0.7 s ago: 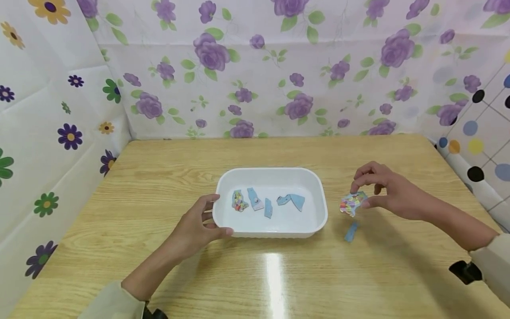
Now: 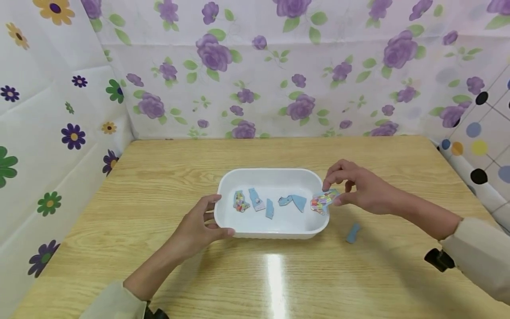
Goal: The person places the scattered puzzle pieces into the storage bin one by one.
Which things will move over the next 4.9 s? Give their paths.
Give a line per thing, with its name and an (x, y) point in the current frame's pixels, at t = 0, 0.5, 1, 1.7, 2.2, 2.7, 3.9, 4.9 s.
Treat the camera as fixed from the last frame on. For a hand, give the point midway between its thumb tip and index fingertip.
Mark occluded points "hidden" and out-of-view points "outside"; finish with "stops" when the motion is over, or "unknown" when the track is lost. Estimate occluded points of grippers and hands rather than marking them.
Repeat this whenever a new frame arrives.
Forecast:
colorful patterned paper piece: (323, 201) (297, 204) (270, 216) (268, 223) stops
right hand: (323, 196) (298, 197) (273, 212) (287, 200) (307, 195) (329, 204) (345, 227) (339, 226)

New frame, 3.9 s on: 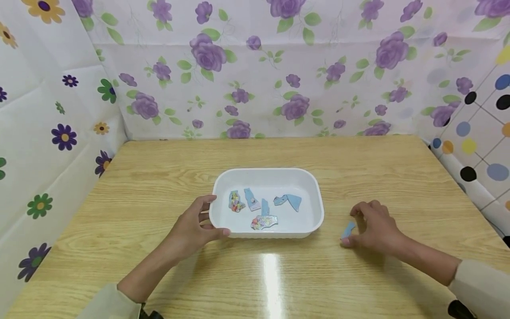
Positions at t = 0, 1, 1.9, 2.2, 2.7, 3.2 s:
small light blue paper strip: (348, 230) (343, 227) (341, 204) (333, 198) (307, 198) (291, 211)
right hand: (340, 226) (333, 224) (333, 204) (325, 198) (299, 200) (284, 211)

